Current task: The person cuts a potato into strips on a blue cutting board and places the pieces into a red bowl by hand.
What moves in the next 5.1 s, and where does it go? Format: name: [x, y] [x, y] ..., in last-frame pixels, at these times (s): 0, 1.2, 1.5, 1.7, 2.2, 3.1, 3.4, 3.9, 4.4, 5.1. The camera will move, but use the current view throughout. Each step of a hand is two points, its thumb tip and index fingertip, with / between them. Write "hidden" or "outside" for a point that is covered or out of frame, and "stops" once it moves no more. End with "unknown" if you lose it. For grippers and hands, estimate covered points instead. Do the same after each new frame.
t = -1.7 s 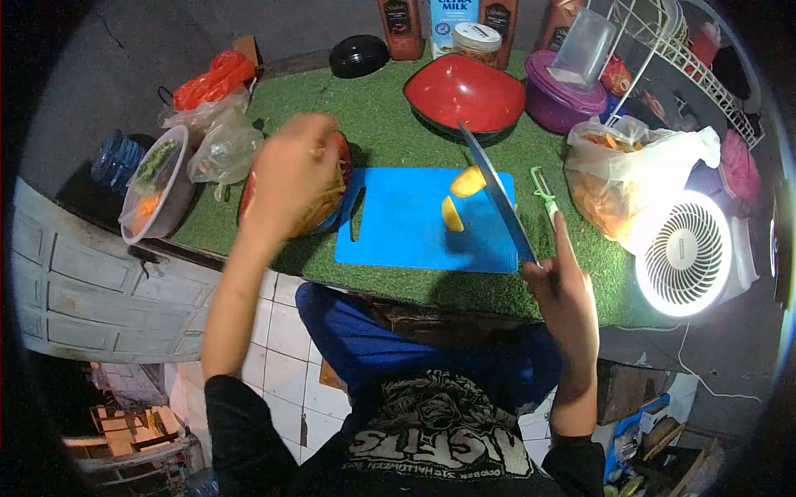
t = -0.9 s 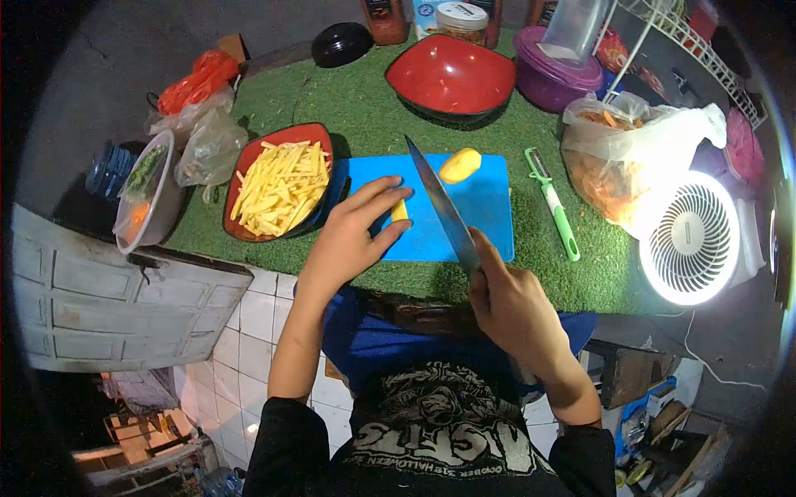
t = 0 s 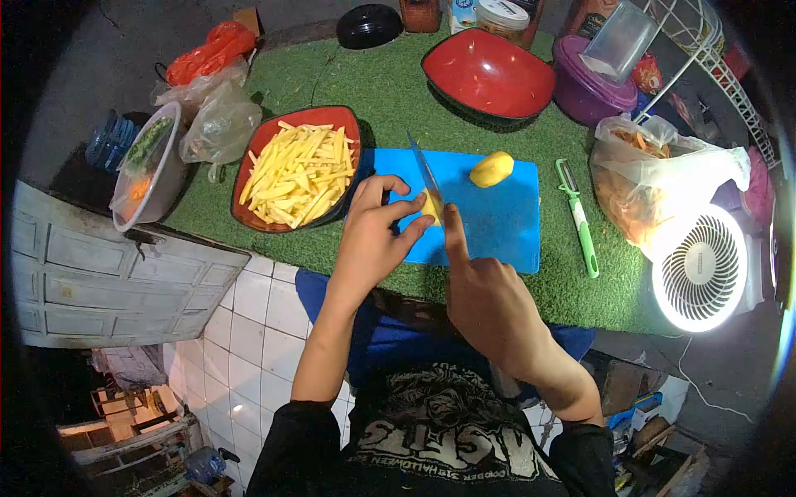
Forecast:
large kitchen knife: [435, 199] [425, 191] [417, 176] [421, 180] [414, 176] [486, 212] [357, 147] [311, 165] [328, 131] [409, 105]
small potato slice: [429, 206] [423, 209] [422, 207] [422, 209] [418, 211] [388, 191] hidden hidden hidden hidden
left hand: [423, 223]/[420, 199] [416, 220]/[416, 202] [417, 222]/[416, 205] [418, 223]/[416, 208] [412, 226]/[414, 211] [385, 199]/[379, 187] [280, 185]/[266, 175] [273, 186]/[267, 166] [297, 176]/[311, 139] [285, 119]/[282, 104]
right hand: [458, 280]/[460, 213] [443, 249]/[448, 183] [436, 237]/[440, 176] [440, 243]/[445, 182] [436, 228]/[437, 170] [506, 265]/[506, 187] [408, 222]/[383, 157] [364, 209]/[328, 182] [364, 173]/[339, 145] [439, 151]/[423, 118]

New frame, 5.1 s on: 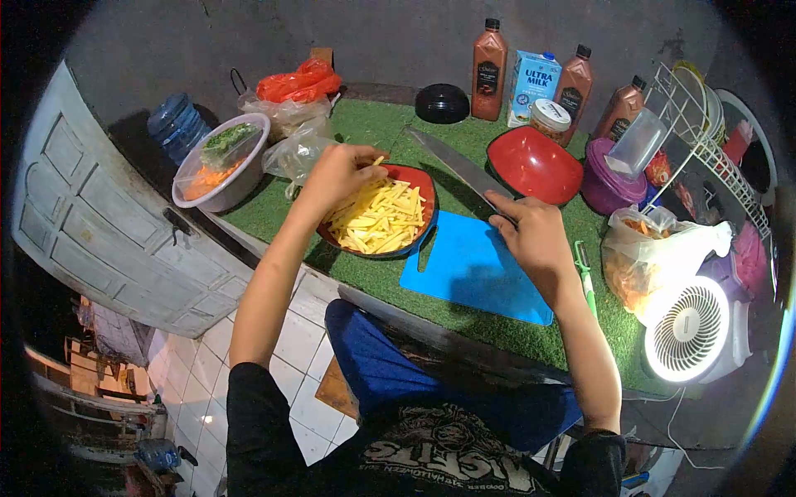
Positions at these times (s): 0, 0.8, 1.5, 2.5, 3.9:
large kitchen knife: [483, 183] [586, 268] [537, 280] [521, 287] [511, 285]
peeled potato chunk: [529, 240] [530, 239] [504, 267] [501, 273] [498, 277]
left hand: [385, 168]/[382, 154] [535, 248]/[537, 224] [509, 279]/[504, 249] [503, 292]/[507, 254] [495, 289]/[504, 260]
right hand: [496, 220]/[490, 194] [589, 308]/[601, 277] [533, 332]/[551, 277] [522, 365]/[534, 314] [515, 362]/[528, 309]

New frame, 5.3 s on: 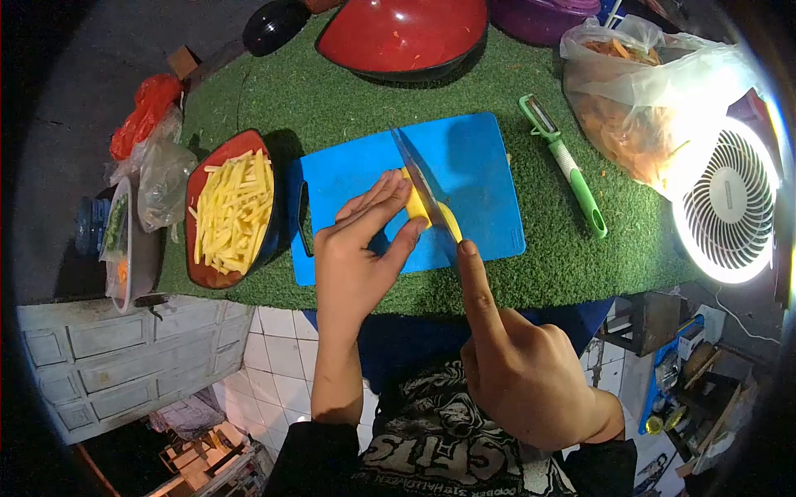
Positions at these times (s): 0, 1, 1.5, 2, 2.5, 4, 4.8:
large kitchen knife: [438, 224] [448, 250] [471, 248] [461, 260] [461, 242] [421, 212] [407, 193]
peeled potato chunk: [415, 201] [416, 196] [413, 196] [410, 208] [408, 221] [409, 208] [399, 200]
potato end wedge: [451, 224] [465, 246] [489, 250] [454, 236] hidden hidden hidden
potato slice: hidden [430, 186] [493, 180] stops
potato slice: hidden hidden [442, 183] [377, 166] [396, 168] [444, 187] [444, 187]
left hand: [418, 224]/[404, 184] [416, 221]/[403, 183] [412, 222]/[397, 182] [407, 276]/[436, 246] [363, 245]/[355, 215] [408, 212]/[393, 187] [399, 216]/[398, 190]
right hand: [479, 357]/[475, 251] [500, 365]/[486, 267] [525, 374]/[509, 284] [475, 345]/[448, 286] [507, 337]/[470, 273] [464, 308]/[450, 219] [440, 299]/[434, 214]

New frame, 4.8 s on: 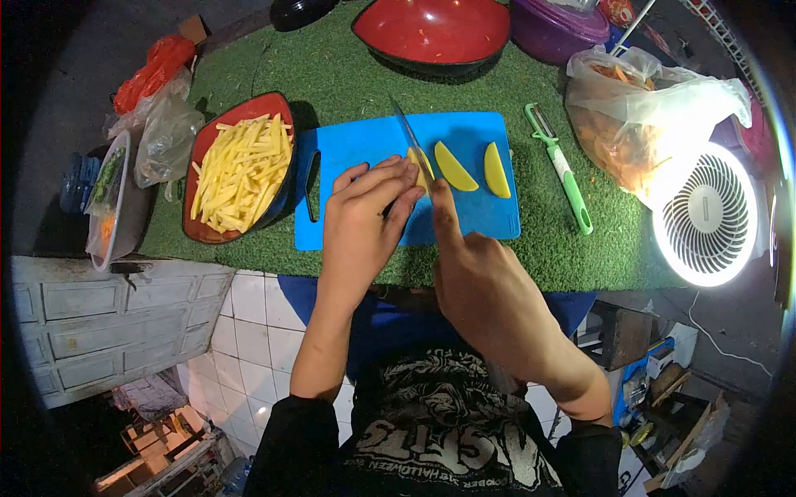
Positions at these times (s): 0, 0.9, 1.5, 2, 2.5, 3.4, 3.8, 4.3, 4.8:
large kitchen knife: [424, 168] [489, 224] [468, 214] [400, 249] [427, 230] [378, 195] [369, 195] [358, 171] [358, 182]
peeled potato chunk: [417, 173] [416, 178] [416, 178] [416, 178] [362, 189] [358, 187] stops
potato end wedge: hidden hidden hidden [328, 234] [402, 174] stops
potato slice: hidden [476, 188] [445, 177] [421, 170] stops
left hand: [409, 191]/[413, 166] [403, 181]/[404, 165] [394, 228]/[418, 197] [328, 242]/[307, 205] [347, 187]/[343, 162] [359, 204]/[346, 183] stops
right hand: [442, 270]/[446, 189] [511, 335]/[517, 247] [498, 311]/[472, 248] [435, 308]/[420, 251] [457, 300]/[455, 226] [403, 261]/[389, 191] [399, 278]/[395, 195] [397, 264]/[388, 180] [397, 268]/[384, 188]

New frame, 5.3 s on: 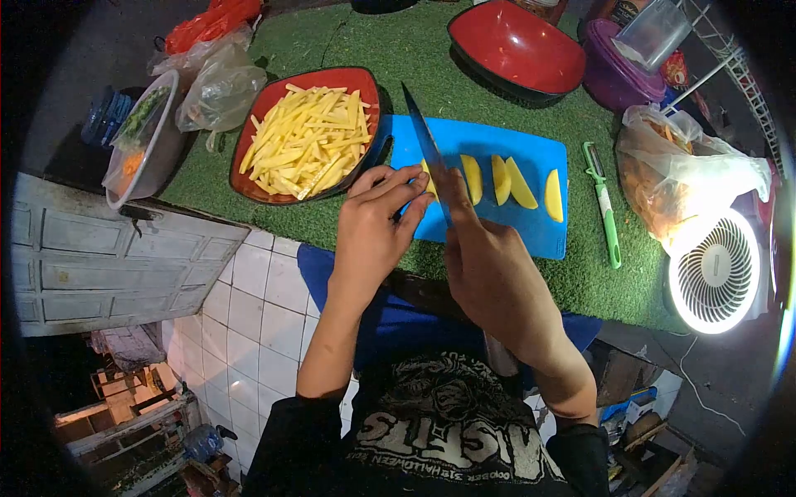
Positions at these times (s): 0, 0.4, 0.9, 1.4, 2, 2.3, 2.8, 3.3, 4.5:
large kitchen knife: [434, 162] [424, 152] [489, 167] [362, 137] [344, 120] [388, 103] [445, 111] [511, 125] [501, 164]
left hand: [427, 201]/[426, 176] [427, 199]/[423, 180] [415, 199]/[426, 182] [272, 173]/[262, 134] [316, 174]/[323, 132] [270, 140]/[278, 110] [309, 84]/[315, 56] [307, 70]/[310, 40] [470, 192]/[468, 165]
right hand: [452, 252]/[460, 173] [445, 237]/[452, 166] [503, 243]/[509, 171] [424, 214]/[390, 166] [402, 198]/[366, 152] [446, 173]/[412, 132] [479, 174]/[457, 140] [531, 190]/[526, 121] [504, 246]/[522, 173]

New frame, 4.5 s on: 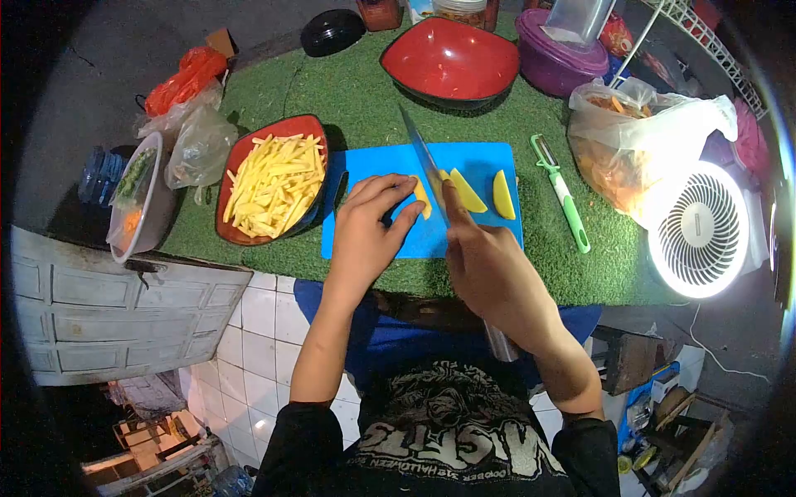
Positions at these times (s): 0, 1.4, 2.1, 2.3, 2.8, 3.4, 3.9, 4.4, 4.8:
large kitchen knife: [434, 178] [422, 172] [412, 174] [437, 187] [480, 197] [488, 202] [479, 210] [385, 196] [286, 182]
left hand: [417, 208]/[411, 184] [415, 208]/[410, 186] [417, 207]/[412, 188] [418, 209]/[414, 185] [404, 206]/[404, 196] [401, 193]/[400, 180] [401, 196]/[407, 180] [253, 188]/[249, 172] [231, 215]/[215, 182]
right hand: [451, 252]/[457, 181] [439, 236]/[439, 170] [437, 237]/[435, 181] [457, 240]/[453, 179] [492, 233]/[488, 176] [499, 240]/[497, 183] [495, 251]/[494, 192] [419, 255]/[399, 198] [345, 245]/[312, 209]

